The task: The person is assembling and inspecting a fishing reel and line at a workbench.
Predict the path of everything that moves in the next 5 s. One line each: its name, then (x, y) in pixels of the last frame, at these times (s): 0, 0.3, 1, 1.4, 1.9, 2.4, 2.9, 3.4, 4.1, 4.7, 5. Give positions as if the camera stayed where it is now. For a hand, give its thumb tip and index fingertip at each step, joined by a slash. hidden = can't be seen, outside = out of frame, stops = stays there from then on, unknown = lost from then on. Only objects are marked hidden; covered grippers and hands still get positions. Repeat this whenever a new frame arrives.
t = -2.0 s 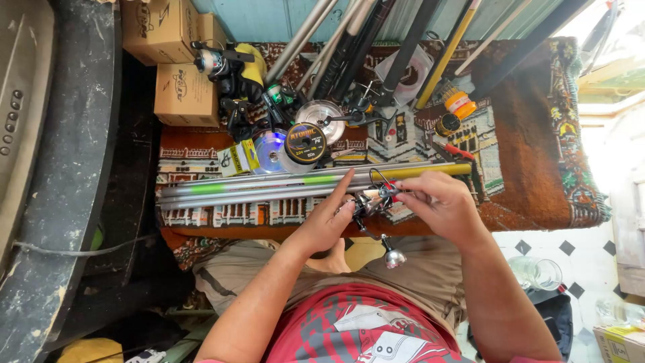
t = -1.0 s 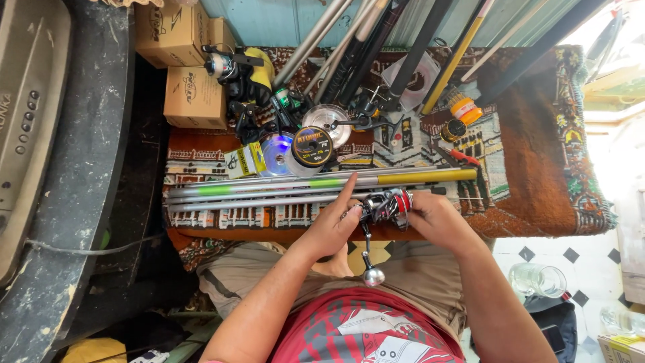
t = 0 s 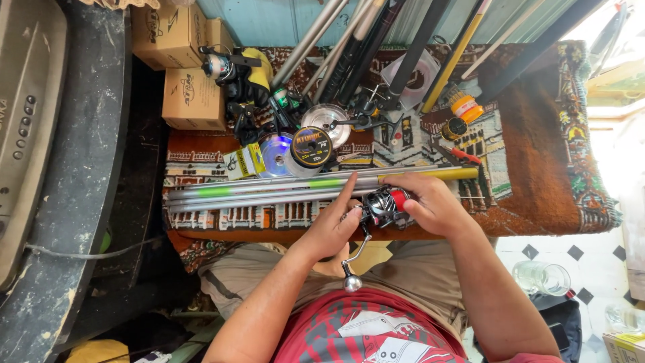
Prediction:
right hand: (403, 204)/(381, 180) (409, 244)/(408, 225) (399, 187)/(387, 173) (422, 222)/(409, 223) (413, 212)/(416, 202) (398, 182)/(385, 175) (400, 243)/(410, 226) (402, 191)/(394, 183) (398, 223)/(402, 214) (407, 196)/(402, 196) (410, 190)/(381, 179)

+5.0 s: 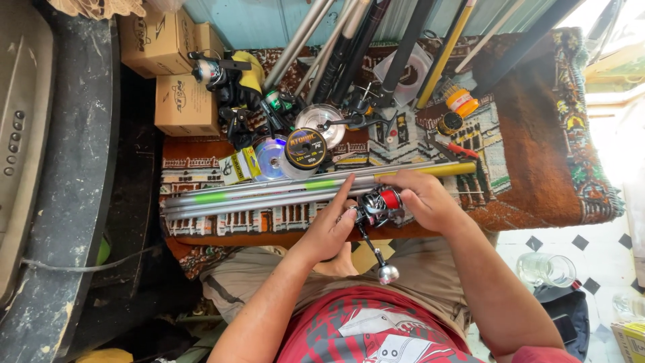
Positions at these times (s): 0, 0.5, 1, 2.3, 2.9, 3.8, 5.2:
right hand: (404, 189)/(376, 178) (402, 233)/(399, 225) (396, 190)/(393, 184) (398, 183)/(390, 177) (396, 219)/(411, 222) (401, 201)/(379, 177) (408, 210)/(407, 207)

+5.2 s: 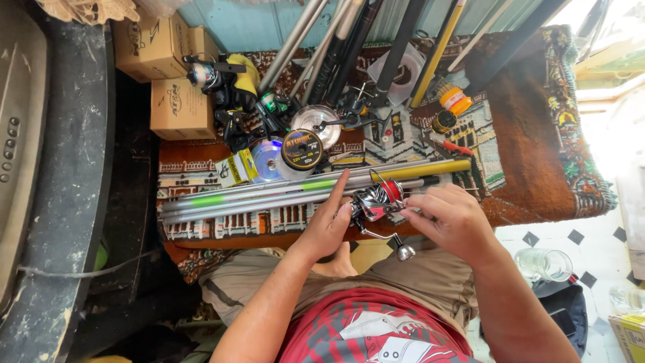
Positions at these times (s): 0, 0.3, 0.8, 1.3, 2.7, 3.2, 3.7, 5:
silver and black spinning reel with red line: (375, 201) (375, 205) (378, 207) (380, 206) (380, 205) (375, 207) (374, 201) (383, 212)
left hand: (345, 204)/(346, 169) (347, 207)/(346, 171) (347, 210)/(344, 172) (348, 209)/(352, 173) (347, 205)/(359, 179) (352, 203)/(358, 219) (345, 202)/(351, 210) (351, 212)/(355, 219)
right hand: (405, 207)/(404, 204) (393, 182)/(388, 178) (410, 200)/(381, 188) (406, 239)/(406, 229) (400, 240)/(408, 231) (403, 199)/(398, 196) (395, 185)/(389, 182) (409, 227)/(410, 221)

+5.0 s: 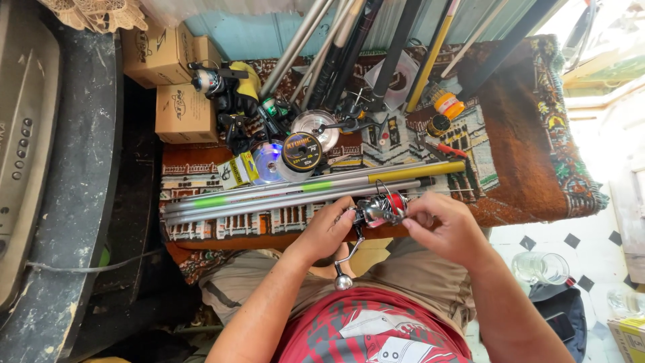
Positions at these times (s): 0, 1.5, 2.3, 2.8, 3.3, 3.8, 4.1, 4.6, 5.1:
right hand: (405, 224)/(406, 217) (386, 186)/(381, 180) (405, 229)/(403, 224) (401, 198)/(382, 187) (407, 237)/(401, 230) (390, 186)/(383, 182) (392, 196)/(385, 190) (397, 230)/(400, 225) (385, 185)/(380, 181)

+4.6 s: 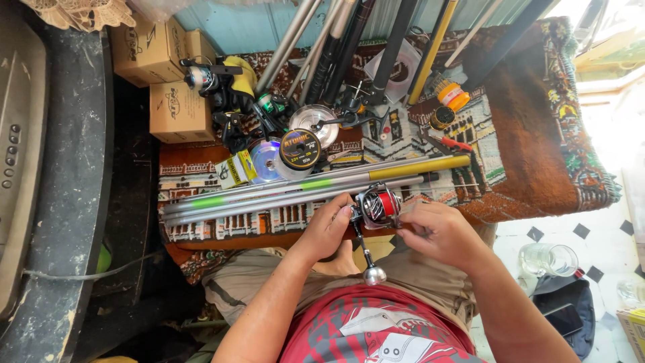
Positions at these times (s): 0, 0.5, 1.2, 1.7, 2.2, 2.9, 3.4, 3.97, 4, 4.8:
right hand: (399, 230)/(401, 225) (386, 183)/(381, 180) (399, 232)/(403, 226) (390, 183)/(385, 178) (391, 217)/(400, 214) (394, 189)/(390, 186) (396, 208)/(395, 205) (407, 226)/(406, 220) (408, 223)/(406, 216) (397, 220)/(405, 219)

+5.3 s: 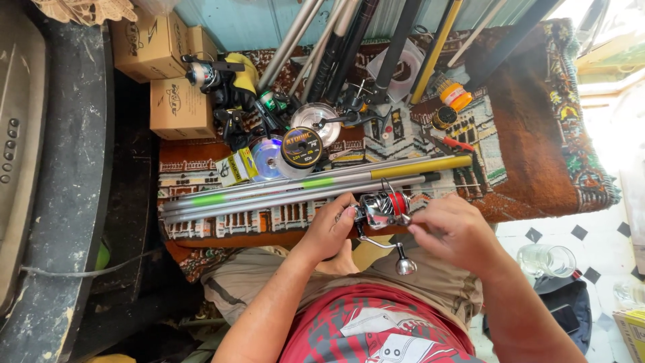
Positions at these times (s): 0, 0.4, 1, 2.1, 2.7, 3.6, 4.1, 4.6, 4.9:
right hand: (409, 225)/(410, 226) (402, 182)/(389, 178) (403, 232)/(402, 227) (393, 175)/(386, 174) (401, 237)/(401, 231) (416, 199)/(386, 194) (404, 242)/(410, 236) (398, 186)/(391, 182) (420, 197)/(388, 188)

